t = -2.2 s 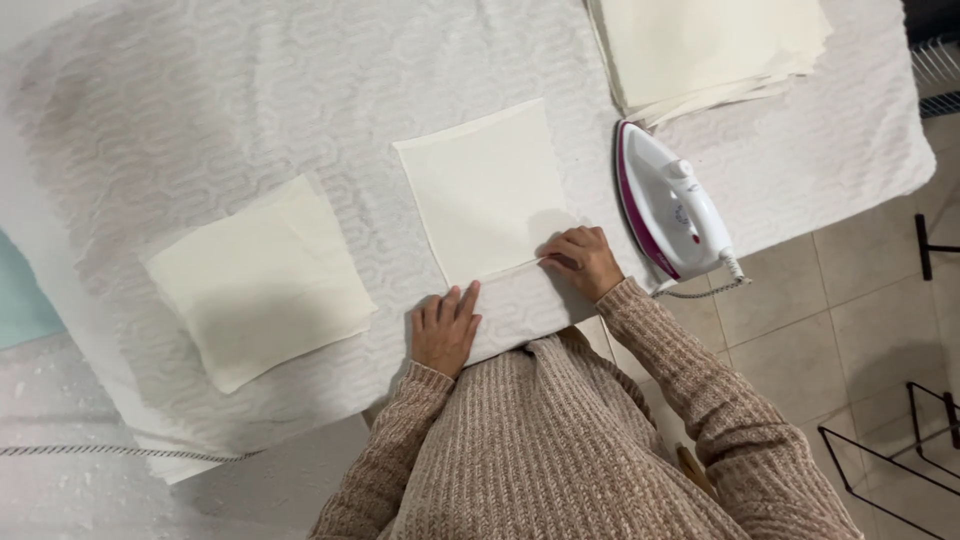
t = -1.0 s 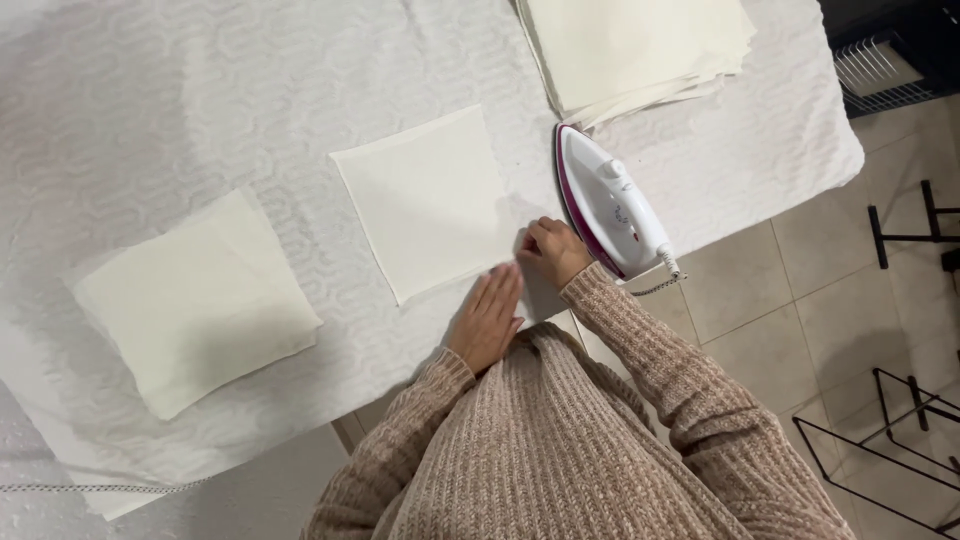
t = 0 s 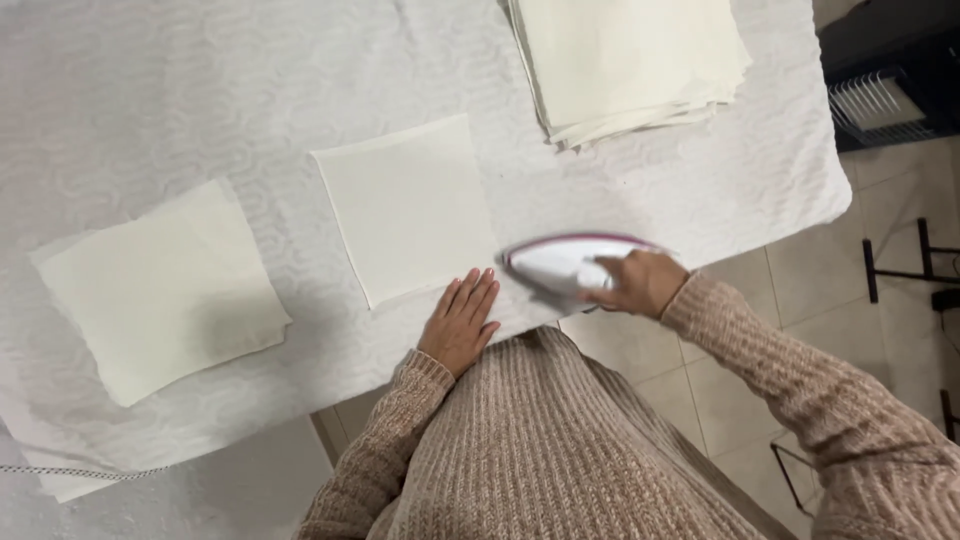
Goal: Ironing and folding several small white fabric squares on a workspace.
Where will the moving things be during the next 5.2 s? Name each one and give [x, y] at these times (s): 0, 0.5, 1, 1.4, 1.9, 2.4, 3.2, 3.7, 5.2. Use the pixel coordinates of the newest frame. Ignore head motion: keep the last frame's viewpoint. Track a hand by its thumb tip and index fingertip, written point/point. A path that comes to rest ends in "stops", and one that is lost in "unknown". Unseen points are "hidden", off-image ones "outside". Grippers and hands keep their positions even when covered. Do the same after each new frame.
white and magenta iron: [585, 270] [557, 276] [531, 275] [521, 277] [501, 282] [473, 285] [471, 278] [471, 275] [552, 266]
left hand: [499, 318]/[497, 279] [474, 320]/[469, 284] [413, 306]/[402, 286] [411, 295]/[400, 297] [412, 291]/[398, 292] [359, 309]/[356, 296] [363, 303]/[365, 291] [363, 301]/[367, 291] [448, 319]/[437, 283]
right hand: [581, 291]/[596, 261] [549, 304]/[562, 275] [522, 307]/[539, 279] [512, 309]/[528, 280] [494, 316]/[510, 286] [464, 319]/[483, 289] [464, 306]/[482, 281] [464, 301]/[482, 277] [540, 277]/[566, 265]

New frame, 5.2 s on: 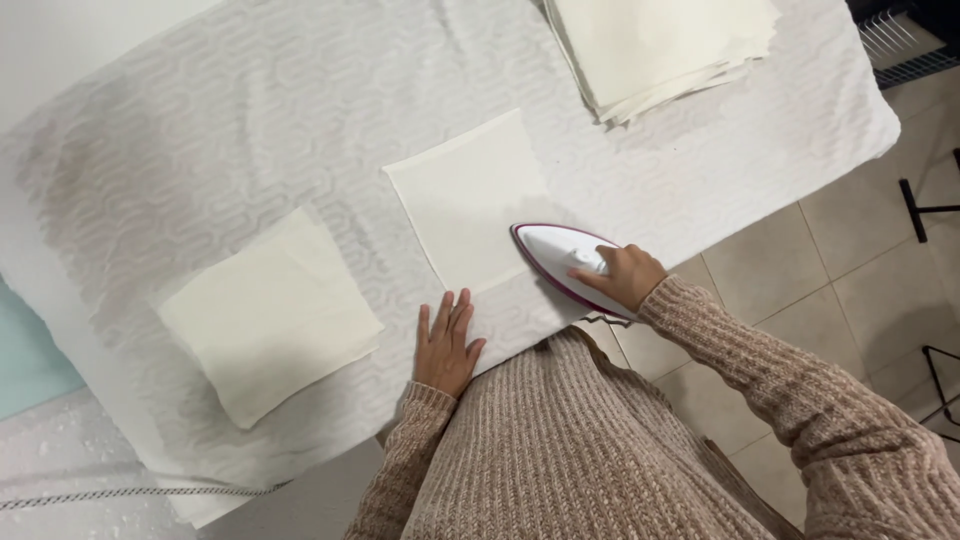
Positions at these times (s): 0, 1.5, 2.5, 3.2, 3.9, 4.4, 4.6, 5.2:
white and magenta iron: [579, 267] [514, 290] [692, 207] stops
white fabric square: [474, 202] [474, 202] [474, 206] outside [664, 9] stops
white fabric square: [270, 315] [270, 315] [270, 315] [270, 315] [270, 315] [297, 291] [300, 296] [504, 182]
left hand: [485, 336]/[470, 303] [459, 344]/[455, 321] [486, 149]/[479, 135] outside [365, 344]/[355, 333] [376, 326]/[368, 318] [358, 328]/[359, 318] [419, 113]/[441, 106]
right hand: [570, 280]/[593, 263] [498, 295]/[527, 292] [549, 182]/[585, 132] [685, 41]/outside [572, 215]/[578, 177] [379, 316]/[383, 312] [378, 310]/[381, 307] [625, 167]/[624, 160]

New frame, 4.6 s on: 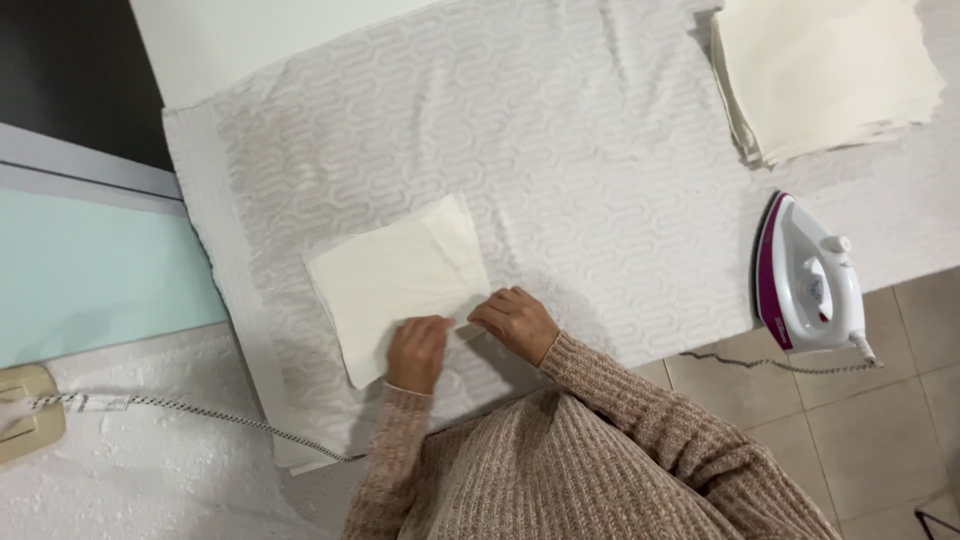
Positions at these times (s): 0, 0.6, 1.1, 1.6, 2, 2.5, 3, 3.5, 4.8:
white and magenta iron: [809, 276] [809, 276] [809, 276] [809, 276] [809, 276] [809, 276] [743, 304] [624, 274] [507, 299]
white fabric square: [401, 288] [723, 236] [694, 257] [646, 256] [647, 256] [632, 263] [579, 276] [553, 279] [557, 263]
left hand: [447, 329]/[449, 320] [575, 158]/[599, 156] [548, 287]/[564, 297] [540, 302]/[543, 298] [541, 302]/[543, 299] [520, 301]/[533, 300] [473, 313]/[468, 290] [483, 303]/[451, 286] [456, 320]/[435, 302]
right hand: [473, 318]/[475, 315] [757, 238]/[759, 232] [677, 356]/[675, 349] [621, 349]/[642, 328] [653, 341]/[651, 337] [682, 347]/[674, 334] [745, 295]/[757, 304] [620, 290]/[643, 266] [499, 319]/[521, 293]

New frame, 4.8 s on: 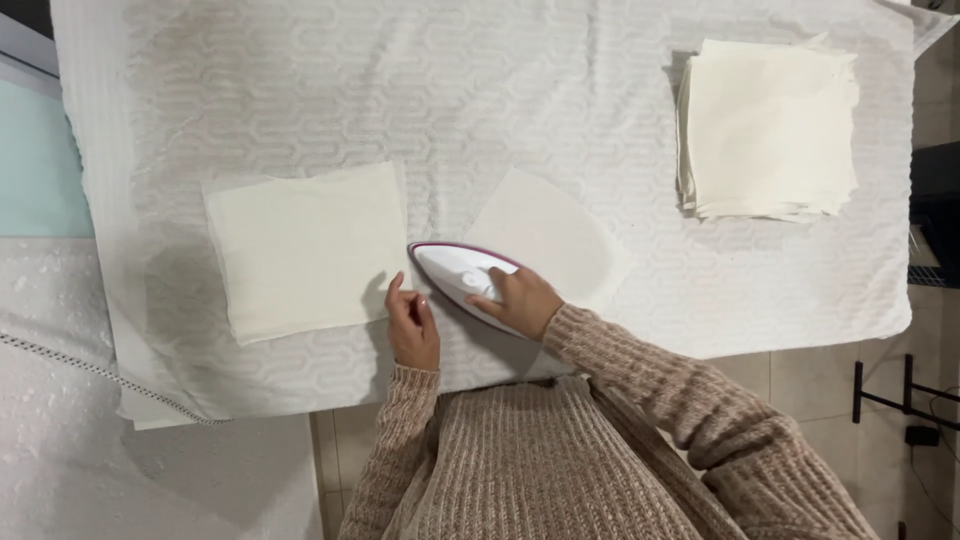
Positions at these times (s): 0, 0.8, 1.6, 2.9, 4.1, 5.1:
white and magenta iron: [477, 285] [493, 266] [558, 209] [553, 267] [649, 277] [706, 285]
white fabric square: [533, 252] [533, 252] [533, 252] [533, 252] [533, 252] [558, 353]
left hand: [420, 296]/[401, 273] [418, 299]/[401, 276] [514, 253]/[498, 213] [459, 230]/[444, 187] [466, 259]/[430, 236] [517, 339]/[521, 325]
right hand: [467, 302]/[490, 281] [483, 275]/[506, 258] [546, 204]/[568, 205] [541, 273]/[562, 262] [639, 265]/[660, 271] [614, 409]/[602, 336]

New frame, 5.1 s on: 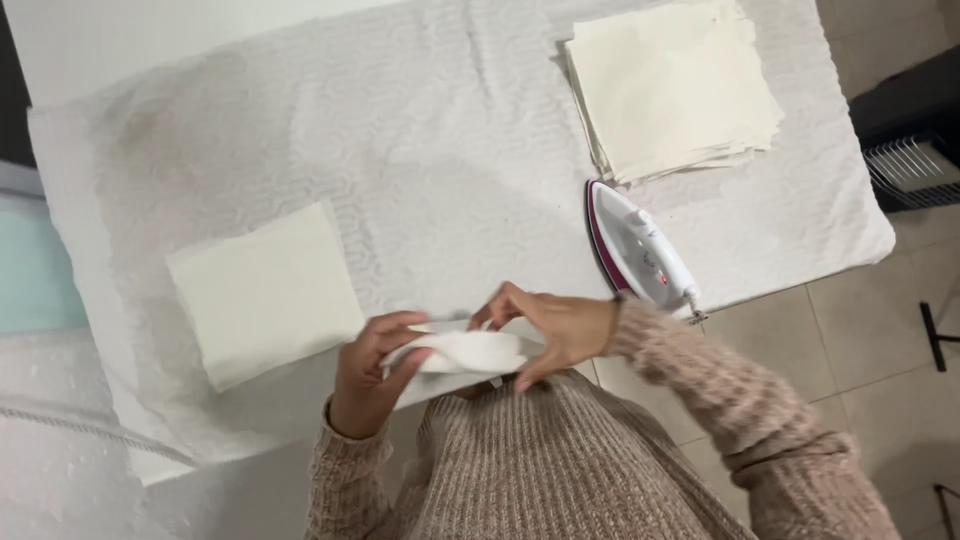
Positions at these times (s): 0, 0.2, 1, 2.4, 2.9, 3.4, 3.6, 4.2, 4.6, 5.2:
white and magenta iron: [639, 251] [639, 251] [639, 251] [639, 251] [639, 251] [639, 251] [635, 243] [599, 232] [570, 227] [516, 217]
white fabric square: [462, 351] [470, 343] [478, 281] [474, 274] [466, 278] stops
left hand: [427, 346]/[427, 332] [457, 349]/[450, 317] [438, 212]/[435, 198] [426, 191]/[432, 194] [542, 246]/[536, 206] [540, 248]/[542, 209] [541, 244]/[543, 205] [460, 209]/[472, 185] [419, 197]/[422, 195] [406, 190]/[413, 187]
right hand: [521, 393]/[503, 326] [516, 375]/[503, 348] [545, 232]/[548, 230] [547, 210]/[550, 218] [546, 209]/[549, 209] [599, 202]/[604, 208] [629, 246]/[657, 236] [592, 250]/[617, 239] [559, 242]/[586, 233] [499, 234]/[528, 220]

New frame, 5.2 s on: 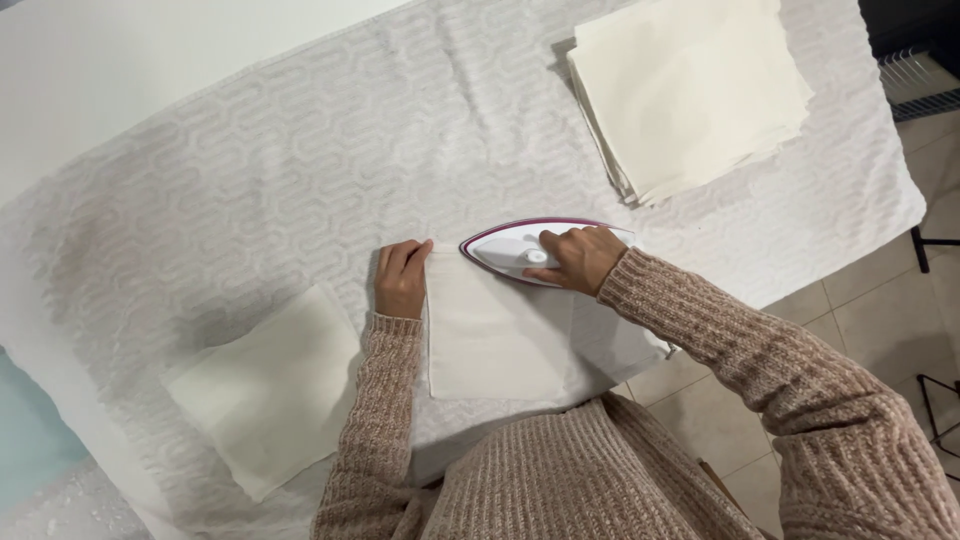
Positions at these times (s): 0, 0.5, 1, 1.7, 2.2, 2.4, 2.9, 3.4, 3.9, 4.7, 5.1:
white and magenta iron: [543, 252] [492, 248] [481, 246] [474, 242] [541, 255] [582, 261] [562, 255] [478, 254] [495, 257] [664, 281] [687, 269]
left hand: [424, 248]/[431, 242] [372, 278]/[378, 241] [372, 281]/[370, 248] [371, 281]/[370, 245] [458, 278]/[446, 240] [458, 280]/[443, 242] [453, 279]/[429, 241] [400, 284]/[369, 259] [422, 282]/[409, 249] [459, 259]/[449, 239] [453, 278]/[448, 270]
right hand: [528, 272]/[554, 251] [475, 269]/[502, 245] [464, 264]/[490, 239] [467, 252]/[495, 232] [534, 265]/[561, 249] [579, 271]/[602, 255] [554, 270]/[574, 248] [466, 267]/[493, 247] [485, 269]/[514, 250] [652, 263]/[689, 243] [533, 271]/[538, 252]

